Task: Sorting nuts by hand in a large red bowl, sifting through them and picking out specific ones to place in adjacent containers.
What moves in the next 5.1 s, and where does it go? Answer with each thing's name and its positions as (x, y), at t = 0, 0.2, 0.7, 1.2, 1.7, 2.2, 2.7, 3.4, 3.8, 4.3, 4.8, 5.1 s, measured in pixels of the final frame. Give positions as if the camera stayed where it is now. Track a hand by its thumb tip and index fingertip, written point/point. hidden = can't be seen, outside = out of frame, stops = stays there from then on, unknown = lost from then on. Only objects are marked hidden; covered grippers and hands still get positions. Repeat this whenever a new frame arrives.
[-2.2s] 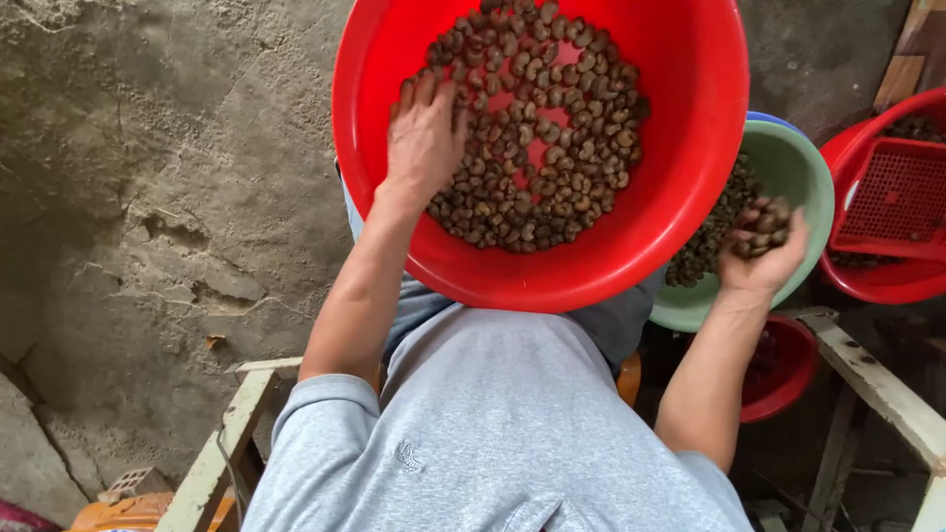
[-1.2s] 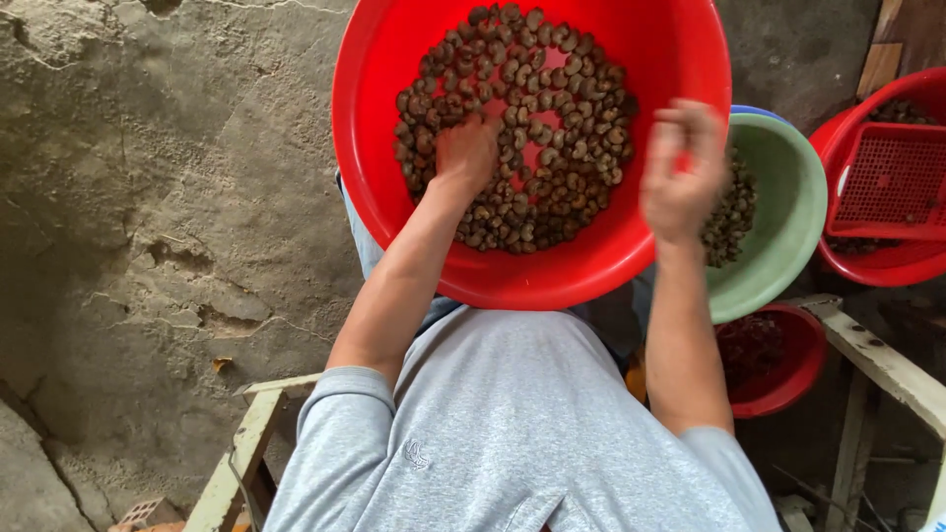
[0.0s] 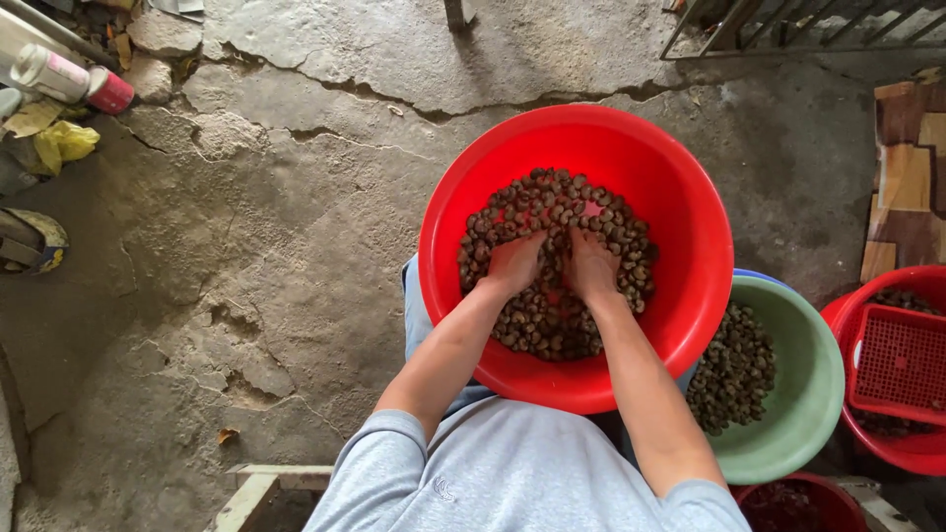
handful of brown cashew nuts: hidden hidden (608, 257) (577, 244) (565, 246) hidden hidden (602, 245) (593, 250) (582, 256) (571, 261) (571, 261)
left hand: (541, 261)/(544, 240) (540, 260)/(543, 239) (552, 261)/(539, 247) (511, 204)/(518, 221) (520, 244)/(514, 232) (539, 244)/(521, 244) (531, 210)/(532, 224) (519, 259)/(513, 249) (525, 261)/(522, 252) (516, 263)/(515, 249) (553, 243)/(541, 242) (581, 259)/(578, 249)
right hand: (563, 257)/(574, 231) (564, 254)/(580, 242) (618, 223)/(602, 226) (564, 243)/(566, 240) (550, 244)/(556, 242) (589, 221)/(582, 233) (541, 271)/(555, 253) (610, 216)/(598, 234) (542, 275)/(546, 266) (549, 261)/(557, 258) (585, 233)/(568, 238) (580, 227)/(564, 240)

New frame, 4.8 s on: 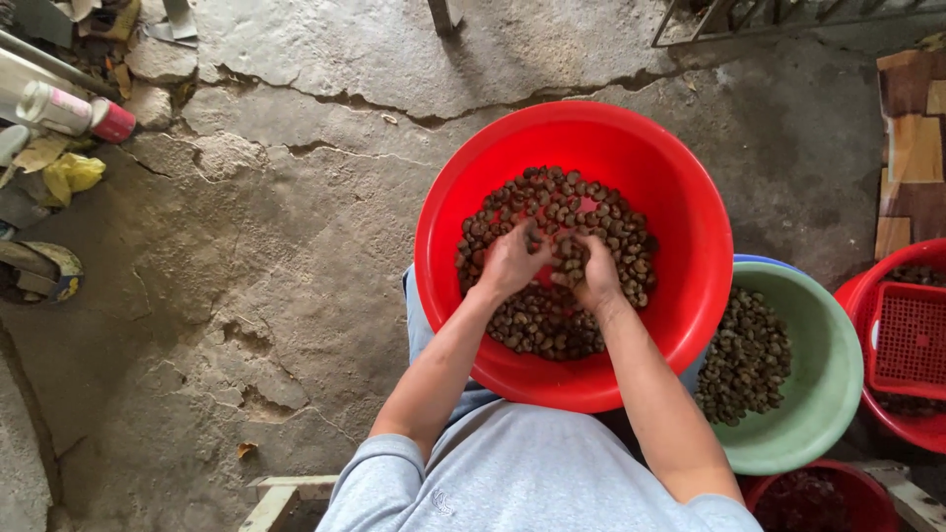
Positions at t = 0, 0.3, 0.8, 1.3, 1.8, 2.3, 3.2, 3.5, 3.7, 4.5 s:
handful of brown cashew nuts: (571, 262) (570, 262) (616, 257) (794, 348) (746, 354) hidden hidden hidden hidden hidden
left hand: (549, 245)/(538, 244) (578, 260)/(575, 250) (489, 291)/(492, 258) (523, 325)/(536, 308) (492, 257)/(497, 242) (498, 224)/(511, 228) (518, 225)/(515, 234) (506, 199)/(516, 214) (514, 202)/(521, 232) (520, 254)/(507, 256)
right hand: (582, 232)/(566, 238) (578, 226)/(562, 240) (646, 230)/(622, 239) (843, 346)/(816, 336) (806, 349)/(792, 355) (662, 281)/(658, 268) (537, 266)/(547, 251) (571, 221)/(556, 224) (534, 234)/(545, 233) (578, 226)/(572, 238)

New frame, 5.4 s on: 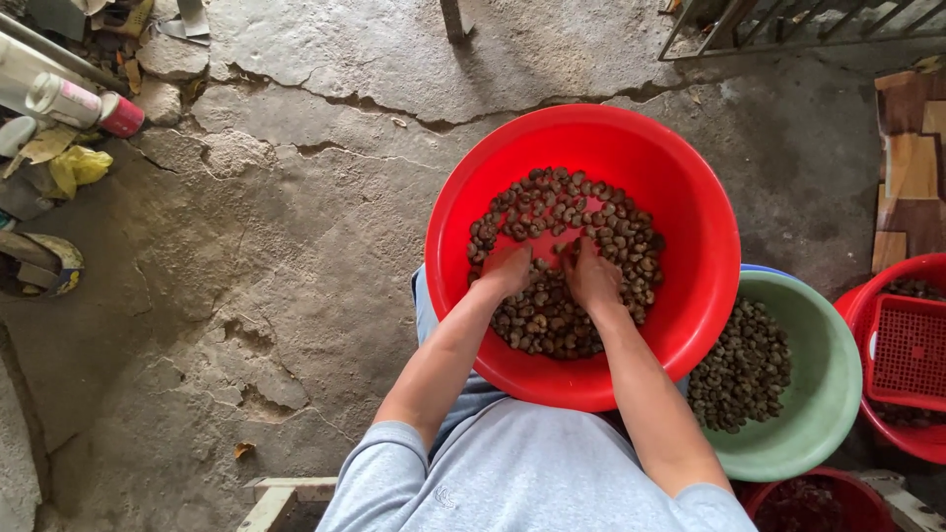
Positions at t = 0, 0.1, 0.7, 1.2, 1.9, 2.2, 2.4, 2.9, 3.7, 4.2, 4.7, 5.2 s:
handful of brown cashew nuts: hidden hidden (589, 258) (593, 260) (598, 264) (600, 266) (617, 249) (599, 252) (573, 257) (710, 278) (768, 369) hidden
left hand: (525, 279)/(524, 259) (526, 279)/(525, 263) (540, 232)/(546, 235) (549, 233)/(546, 238) (535, 266)/(533, 264) (529, 270)/(528, 256) (532, 274)/(527, 258) (547, 255)/(535, 243) (584, 266)/(584, 239) (537, 357)/(526, 329) (543, 333)/(542, 324) (561, 313)/(572, 292)
right hand: (565, 261)/(582, 249) (566, 258)/(583, 249) (598, 232)/(585, 239) (560, 267)/(572, 262) (558, 279)/(572, 278) (604, 239)/(589, 240) (627, 238)/(621, 232) (564, 267)/(574, 235) (582, 228)/(561, 236) (748, 245)/(709, 251) (810, 364)/(774, 349) (779, 299)/(790, 288)

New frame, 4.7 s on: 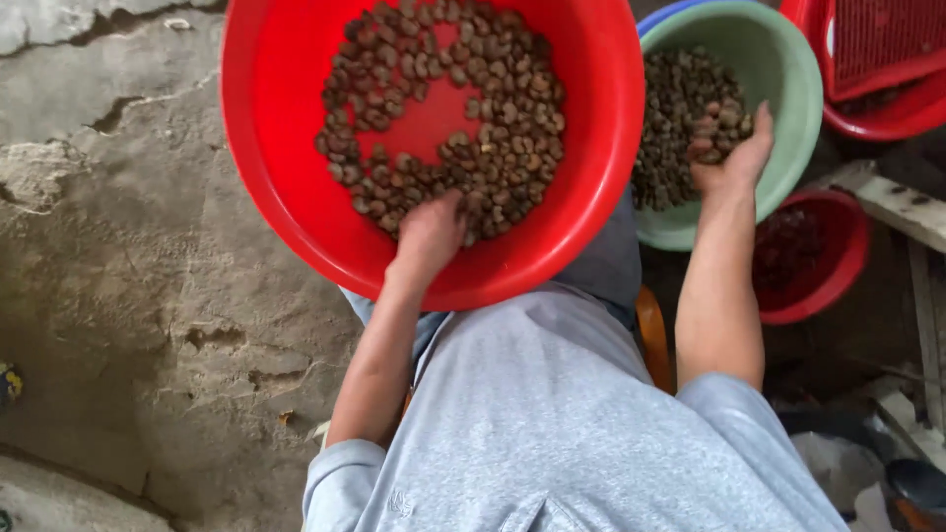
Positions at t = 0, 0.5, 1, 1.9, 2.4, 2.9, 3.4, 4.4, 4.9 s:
handful of brown cashew nuts: hidden hidden hidden hidden hidden (479, 144) (460, 151) (464, 188) hidden
left hand: (459, 219)/(454, 209) (464, 190)/(466, 158) (458, 157)/(461, 153) (446, 164)/(430, 158) (371, 138)/(389, 115) (438, 174)/(431, 163) (427, 177)/(425, 148) (427, 176)/(426, 165) (432, 179)/(416, 164)
right hand: (769, 103)/(724, 104) (705, 57)/(717, 31) (513, 104)/(517, 85) (474, 69)/(475, 78) (448, 208)/(450, 181) (457, 110)/(459, 125) (441, 167)/(451, 150) (420, 167)/(436, 181) (467, 225)/(457, 200)

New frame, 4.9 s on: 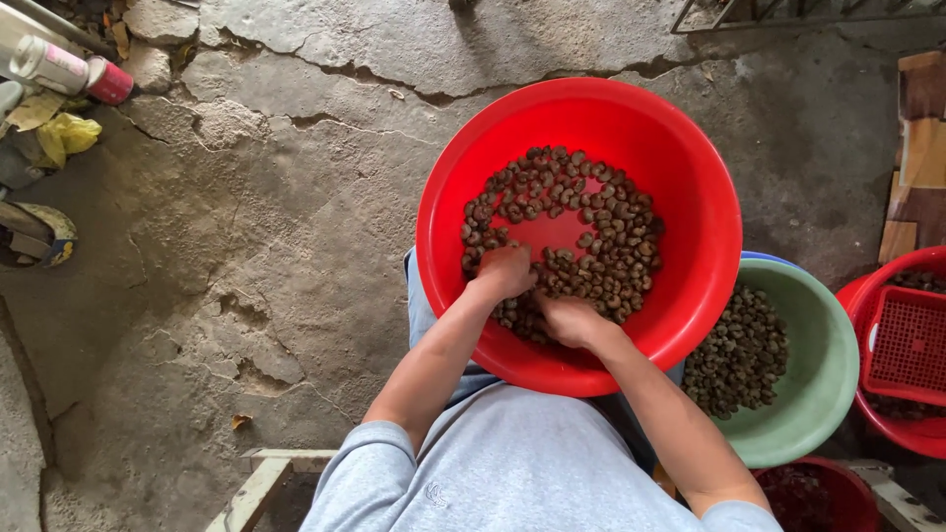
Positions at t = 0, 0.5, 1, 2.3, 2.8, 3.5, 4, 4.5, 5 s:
left hand: (533, 274)/(522, 259) (547, 248)/(558, 252) (543, 267)/(537, 274) (556, 309)/(552, 294) (552, 270)/(548, 253) (556, 254)/(545, 251) (551, 235)/(556, 255) (551, 215)/(549, 235) (560, 220)/(551, 243)
right hand: (539, 321)/(538, 300) (551, 316)/(538, 293) (575, 295)/(559, 268) (607, 243)/(602, 243) (599, 230)/(595, 239) (588, 289)/(585, 254) (604, 224)/(592, 242) (556, 270)/(558, 253) (562, 271)/(575, 253)

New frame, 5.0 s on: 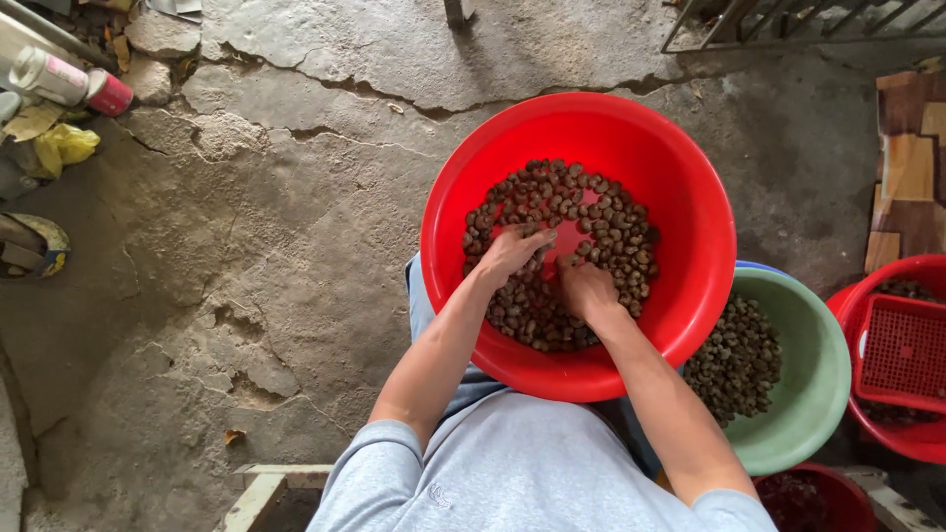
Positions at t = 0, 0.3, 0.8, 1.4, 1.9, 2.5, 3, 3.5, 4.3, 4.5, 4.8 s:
handful of brown cashew nuts: hidden hidden (562, 262) (663, 277) (741, 355) hidden hidden hidden hidden hidden hidden
left hand: (553, 231)/(544, 254) (556, 237)/(548, 252) (578, 234)/(577, 226) (549, 329)/(535, 319) (539, 342)/(538, 341) (530, 361)/(533, 344) (553, 276)/(548, 276) (556, 304)/(561, 300) (571, 329)/(567, 304) (568, 330)/(563, 316) (565, 332)/(557, 320)
right hand: (556, 283)/(568, 265) (560, 280)/(571, 264) (567, 231)/(556, 248) (694, 239)/(664, 252) (780, 346)/(755, 334) (750, 356)/(752, 352) (710, 298)/(714, 280) (603, 303)/(599, 289) (614, 275)/(614, 288) (606, 292)/(611, 279) (590, 327)/(601, 298)

